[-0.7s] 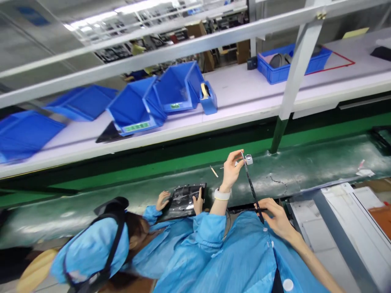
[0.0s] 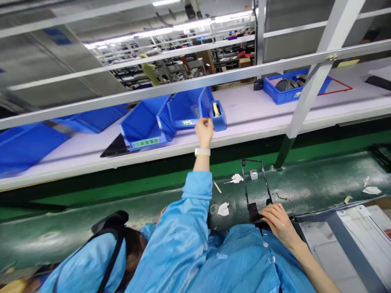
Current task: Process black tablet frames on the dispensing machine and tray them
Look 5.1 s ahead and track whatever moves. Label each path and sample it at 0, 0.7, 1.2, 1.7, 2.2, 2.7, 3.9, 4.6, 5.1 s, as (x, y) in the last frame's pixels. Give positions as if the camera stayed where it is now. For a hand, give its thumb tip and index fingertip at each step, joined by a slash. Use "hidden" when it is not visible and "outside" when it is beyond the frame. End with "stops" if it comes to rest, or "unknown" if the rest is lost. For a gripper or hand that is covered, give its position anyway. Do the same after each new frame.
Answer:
black tablet frame: (257, 189) (261, 182) (260, 178) (263, 177) (254, 177) (221, 194) (225, 199) (228, 200) (222, 198)
small piece of masking tape: hidden hidden hidden (213, 120) (216, 143) (214, 200) (216, 198) hidden hidden
left hand: (211, 121)/(212, 123) (220, 98)/(217, 100) unknown
right hand: (264, 217)/(259, 215) (270, 217)/(261, 211) (270, 213)/(260, 208) (271, 211)/(260, 206) (267, 212)/(258, 208) (244, 216)/(242, 220) (246, 226)/(245, 227) (247, 227)/(246, 228) (242, 225)/(241, 227)

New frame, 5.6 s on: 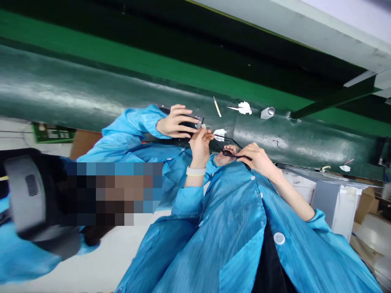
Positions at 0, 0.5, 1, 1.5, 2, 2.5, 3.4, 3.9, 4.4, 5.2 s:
black tablet frame: (226, 144) (226, 139) (215, 132) (195, 128) (195, 128) (195, 128) (195, 128) (195, 128) (195, 128) (205, 122)
small piece of masking tape: hidden (190, 139) (197, 145) (228, 150) (229, 152) (228, 151) (229, 152) (231, 153) (229, 153) (209, 160)
right hand: (236, 160)/(234, 158) (225, 166)/(225, 158) (229, 148)/(230, 149) (236, 157)/(240, 162) (233, 156)/(235, 161) (233, 158)/(233, 162) (232, 160)/(231, 163) (232, 161)/(231, 164) (230, 158)/(230, 161) (201, 130)/(199, 123)

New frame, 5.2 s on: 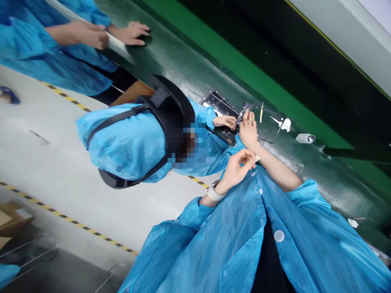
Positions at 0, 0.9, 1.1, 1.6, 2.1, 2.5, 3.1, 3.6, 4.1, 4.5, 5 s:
black tablet frame: (261, 124) (346, 148) outside outside outside outside outside outside outside outside outside
small piece of masking tape: (257, 158) (260, 148) (291, 144) (336, 166) (346, 169) (350, 171) (364, 183) (378, 191) (363, 200) (358, 192) (347, 191)
left hand: (260, 157)/(254, 161) (266, 147)/(258, 150) (297, 152)/(281, 146) (349, 181)/(323, 163) (363, 185)/(329, 165) (369, 187)/(332, 168) (379, 199)/(350, 177) (390, 204)/(366, 186) (387, 204)/(341, 201) (381, 196)/(335, 192) (365, 197)/(329, 187)
right hand: (242, 128)/(243, 121) (270, 150)/(276, 139) (292, 171)/(298, 155) (328, 199)/(335, 184) (339, 201)/(341, 188) (340, 204)/(344, 189) (349, 214)/(356, 193) (355, 214)/(365, 198) (350, 198)/(364, 184) (348, 196)/(359, 181) (338, 196)/(339, 185)

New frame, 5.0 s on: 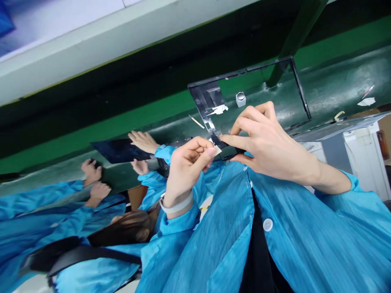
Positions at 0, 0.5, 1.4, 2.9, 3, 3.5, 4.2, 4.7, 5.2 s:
black tablet frame: (250, 104) (252, 99) (280, 126) (328, 145) (327, 146) (326, 137) (324, 145) (356, 163) (381, 234)
small piece of masking tape: (217, 150) (220, 151) (242, 162) (263, 190) (263, 188) (263, 185) (272, 189) (304, 192) (339, 253)
left hand: (218, 148)/(213, 155) (225, 148)/(214, 157) (252, 157)/(233, 162) (266, 198)/(273, 201) (266, 197)/(274, 199) (268, 194)/(271, 193) (273, 197)/(284, 200) (304, 215)/(294, 207) (332, 246)/(346, 247)
right hand: (231, 151)/(223, 143) (233, 150)/(227, 148) (252, 164)/(243, 156) (292, 191)/(281, 185) (290, 191)/(282, 184) (288, 188)/(285, 183) (293, 192)/(283, 182) (315, 211)/(310, 182) (321, 261)/(324, 227)

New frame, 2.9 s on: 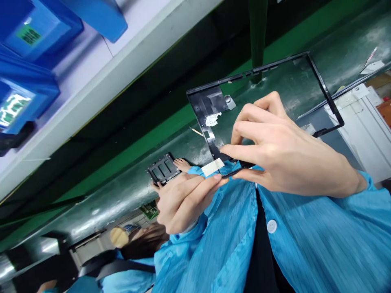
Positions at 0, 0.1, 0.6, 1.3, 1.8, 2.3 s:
black tablet frame: (264, 112) (264, 114) (265, 106) (265, 114) (293, 123) (330, 190)
small piece of masking tape: (213, 167) (212, 165) (216, 164) (223, 165) (244, 161) (280, 214)
left hand: (223, 176)/(219, 174) (223, 175)/(219, 172) (225, 173)/(223, 170) (229, 174)/(231, 173) (245, 182)/(233, 175) (274, 208)/(284, 206)
right hand: (225, 160)/(235, 162) (224, 160)/(236, 161) (228, 159)/(239, 160) (235, 163)/(239, 159) (257, 177)/(255, 152) (276, 228)/(276, 194)

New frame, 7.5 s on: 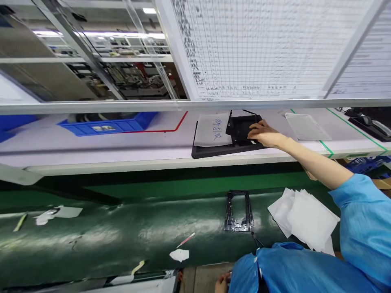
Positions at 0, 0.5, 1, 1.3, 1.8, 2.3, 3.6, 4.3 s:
black tablet frame: (243, 129) (228, 132) (214, 135) stops
black tablet frame: (239, 211) (239, 211) (239, 211) (239, 211) (239, 211) (243, 211) (266, 211) (268, 215)
white foam sheet: (312, 220) (312, 220) (312, 220) (312, 220) (310, 217) (312, 218) (277, 197) (239, 197)

